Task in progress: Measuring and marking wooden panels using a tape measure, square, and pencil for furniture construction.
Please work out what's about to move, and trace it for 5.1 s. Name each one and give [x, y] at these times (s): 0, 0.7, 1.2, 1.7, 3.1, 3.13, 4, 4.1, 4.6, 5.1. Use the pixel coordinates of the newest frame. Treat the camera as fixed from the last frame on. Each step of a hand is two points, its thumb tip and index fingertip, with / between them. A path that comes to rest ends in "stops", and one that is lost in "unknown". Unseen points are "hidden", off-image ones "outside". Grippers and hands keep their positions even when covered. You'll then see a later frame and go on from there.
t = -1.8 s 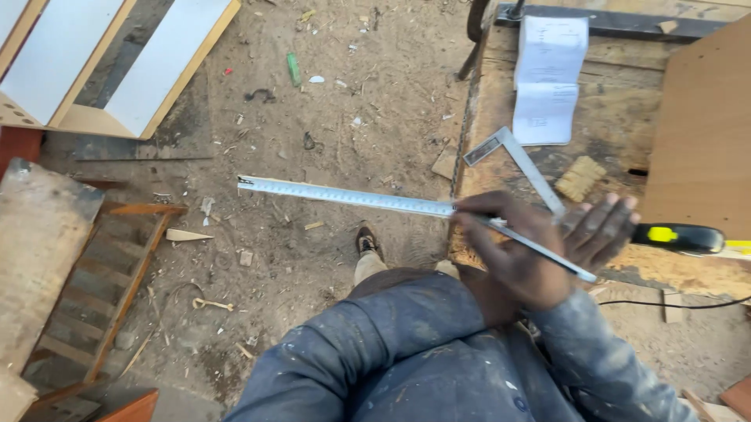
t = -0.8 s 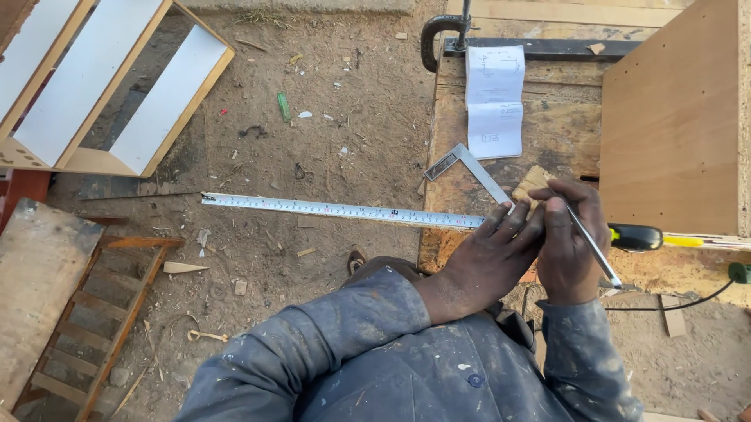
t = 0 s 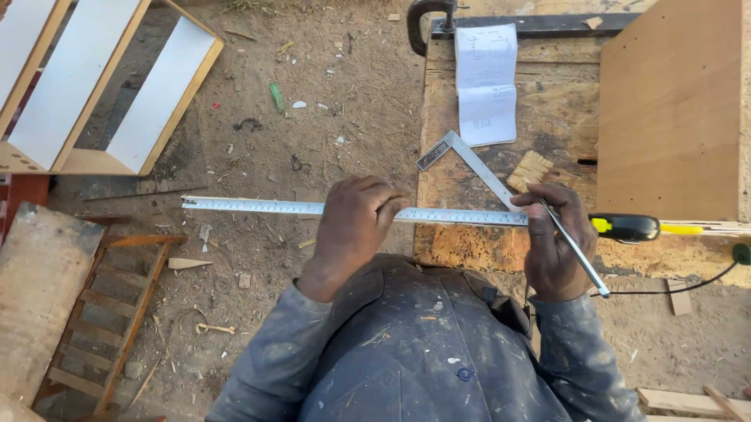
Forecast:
black and yellow tape measure: [624, 227] [614, 228] [604, 225] [606, 225] [605, 225] [605, 225] [619, 225] [614, 225] [652, 225] [659, 227]
black and white striped pencil: [573, 245] [567, 242] [548, 249] [521, 247] [515, 247] [515, 247] [581, 243] [580, 242] [621, 242] [626, 245]
left hand: [408, 196]/[406, 191] [417, 210]/[419, 205] [417, 208]/[421, 205] [420, 207]/[425, 207] [419, 206]/[425, 206] [420, 206]/[424, 206] [420, 210]/[423, 204] [416, 208]/[423, 198] [400, 215]/[400, 210] [398, 214]/[399, 211]
right hand: [538, 202]/[530, 188] [527, 211]/[523, 198] [497, 219]/[490, 209] [471, 235]/[471, 227] [470, 230]/[467, 224] [470, 228]/[466, 224] [527, 220]/[527, 217] [527, 219]/[527, 216] [565, 218]/[563, 212] [567, 227]/[564, 223]

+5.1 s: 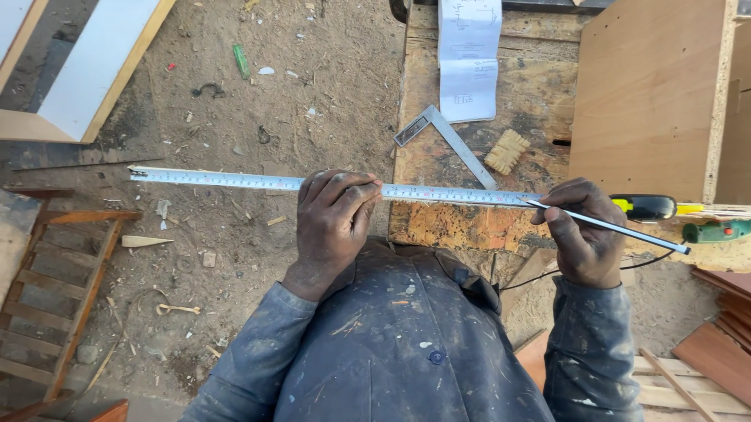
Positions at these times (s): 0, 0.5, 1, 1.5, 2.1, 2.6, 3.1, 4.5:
black and yellow tape measure: [643, 207] [624, 209] [577, 203] [517, 202] [500, 197] [497, 197] [496, 198] [490, 196]
black and white striped pencil: [606, 225] [587, 221] [542, 224] [471, 222] [385, 217] [376, 221] stops
left hand: [378, 191]/[379, 188] [402, 233]/[409, 205] [404, 237]/[414, 214] [403, 238]/[417, 213] [402, 242]/[413, 215] [400, 233]/[408, 211] [399, 228]/[407, 211] [391, 222]/[399, 218]
right hand: [550, 206]/[546, 202] [543, 206]/[543, 200] [487, 205]/[487, 201] [420, 202]/[422, 202] [334, 206]/[338, 198] stops

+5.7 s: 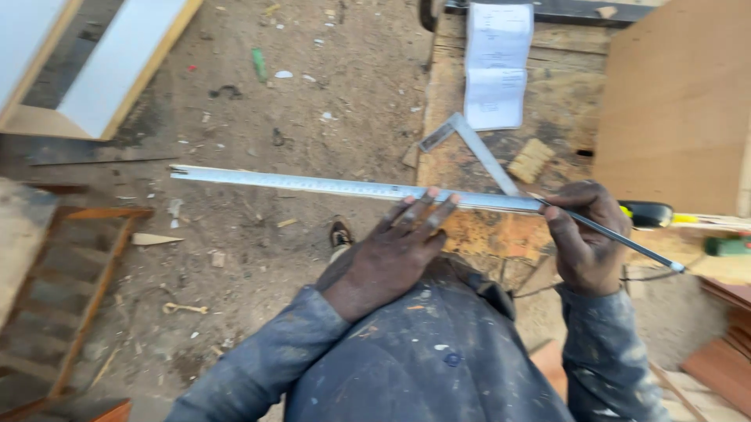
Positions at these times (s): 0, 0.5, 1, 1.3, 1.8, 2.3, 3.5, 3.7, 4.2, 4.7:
black and yellow tape measure: [644, 215] [666, 215] [672, 215] [669, 214] [678, 212] [690, 211] [694, 208] [695, 208] [698, 209] [661, 214]
black and white striped pencil: [607, 232] [623, 239] [625, 240] [625, 241] [645, 238] [624, 239] [620, 234] [621, 233] [622, 232] [676, 267]
left hand: [439, 245]/[441, 239] [449, 252]/[453, 239] [452, 254]/[450, 244] [450, 251]/[439, 258] [442, 272]/[434, 261] [457, 262]/[451, 257] [466, 267]/[455, 258] [469, 267]/[456, 258] [472, 265]/[458, 254] [456, 225]/[474, 206]
right hand: [552, 206]/[553, 202] [562, 217]/[564, 215] [565, 216]/[566, 214] [564, 218]/[561, 215] [579, 216]/[576, 214] [563, 219]/[562, 219] [561, 218]/[560, 217] [561, 218]/[559, 217] [559, 217]/[559, 215] [648, 215]/[633, 206]

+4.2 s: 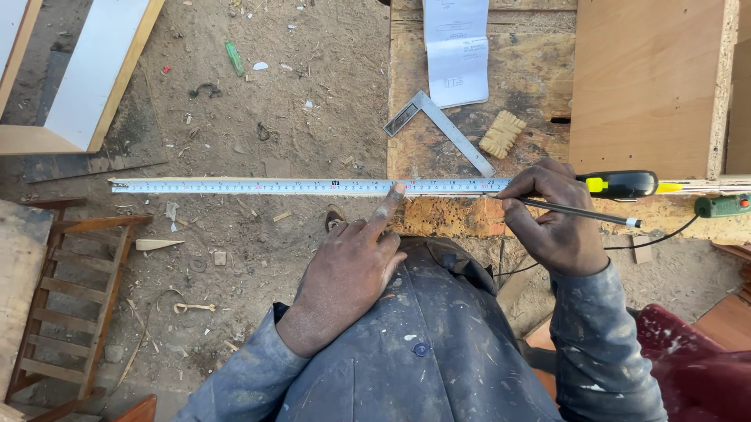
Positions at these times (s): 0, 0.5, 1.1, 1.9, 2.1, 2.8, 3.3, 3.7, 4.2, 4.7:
black and yellow tape measure: [617, 185] [587, 197] [564, 242] [569, 261] [575, 234] [579, 212] stops
black and white striped pencil: [566, 210] [610, 246] [583, 273] [571, 284] [568, 252] [580, 246] [567, 257] [560, 272] [566, 274] [582, 294]
metal try square: [438, 117] [438, 117] [438, 117] [441, 123] [432, 131] [419, 66] [454, 148] [459, 150] stops
left hand: [410, 257]/[397, 247] [393, 217]/[409, 196] [403, 196]/[402, 195] [422, 119]/[412, 115] [416, 129]/[400, 110] [421, 115]/[444, 89] [441, 230]/[468, 207] [438, 226]/[467, 208] [437, 231]/[471, 208] [450, 231]/[469, 208]
right hand: [504, 199]/[504, 197] [579, 193]/[567, 184] [501, 250]/[540, 214] [526, 262]/[541, 253] [547, 227]/[567, 228] [575, 219]/[600, 218] [565, 223]/[579, 218] [555, 234]/[560, 228] [547, 235]/[543, 232] [558, 271]/[532, 246]

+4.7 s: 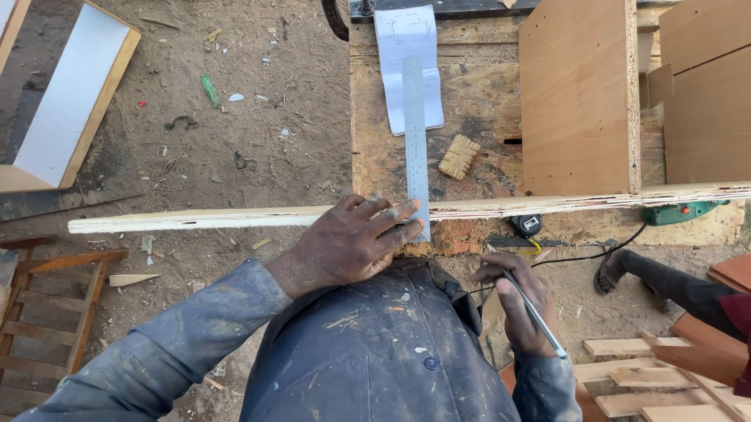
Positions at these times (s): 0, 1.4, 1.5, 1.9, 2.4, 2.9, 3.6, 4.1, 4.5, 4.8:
black and white striped pencil: [528, 302] [495, 284] [505, 287] [502, 293] [610, 235] [563, 153] [494, 157] [476, 150] [491, 146] [488, 149]
metal try square: [417, 172] [422, 170] [421, 170] [422, 169] [420, 182] [418, 135] [421, 118] [416, 117] stops
left hand: [402, 248]/[417, 226] [403, 249]/[423, 226] [403, 249]/[424, 225] [403, 248]/[424, 226] [398, 218]/[421, 202] [393, 179]/[423, 186] [401, 170]/[431, 176] stops
right hand: [503, 281]/[483, 259] [464, 260]/[453, 264] [464, 249]/[457, 249] [466, 280]/[456, 285] [572, 233]/[560, 229] [536, 159]/[520, 165] [472, 158]/[467, 181] [455, 150]/[456, 180] [470, 149]/[474, 181] [467, 151]/[469, 179]

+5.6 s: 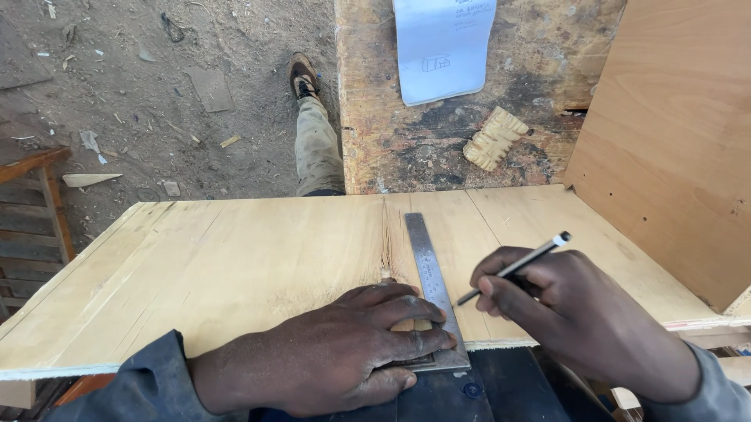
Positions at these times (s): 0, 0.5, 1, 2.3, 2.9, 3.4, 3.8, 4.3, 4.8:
black and white striped pencil: [514, 268] [458, 195] [454, 180] [523, 248] outside outside outside outside outside
metal try square: [437, 293] [433, 286] [435, 284] [52, 410] [112, 368] [87, 381] [43, 373] [99, 372] [129, 343]
left hand: [417, 381]/[455, 343] [414, 378]/[452, 340] [414, 378]/[451, 341] outside/[55, 394] outside/[123, 410] [99, 394]/outside [87, 398]/[59, 417] outside/[154, 420] [131, 398]/[167, 404]
right hand: [480, 277]/[487, 310] [440, 203]/[438, 217] [437, 192]/[438, 213] [550, 253]/[532, 235] outside/[332, 420] outside outside outside outside

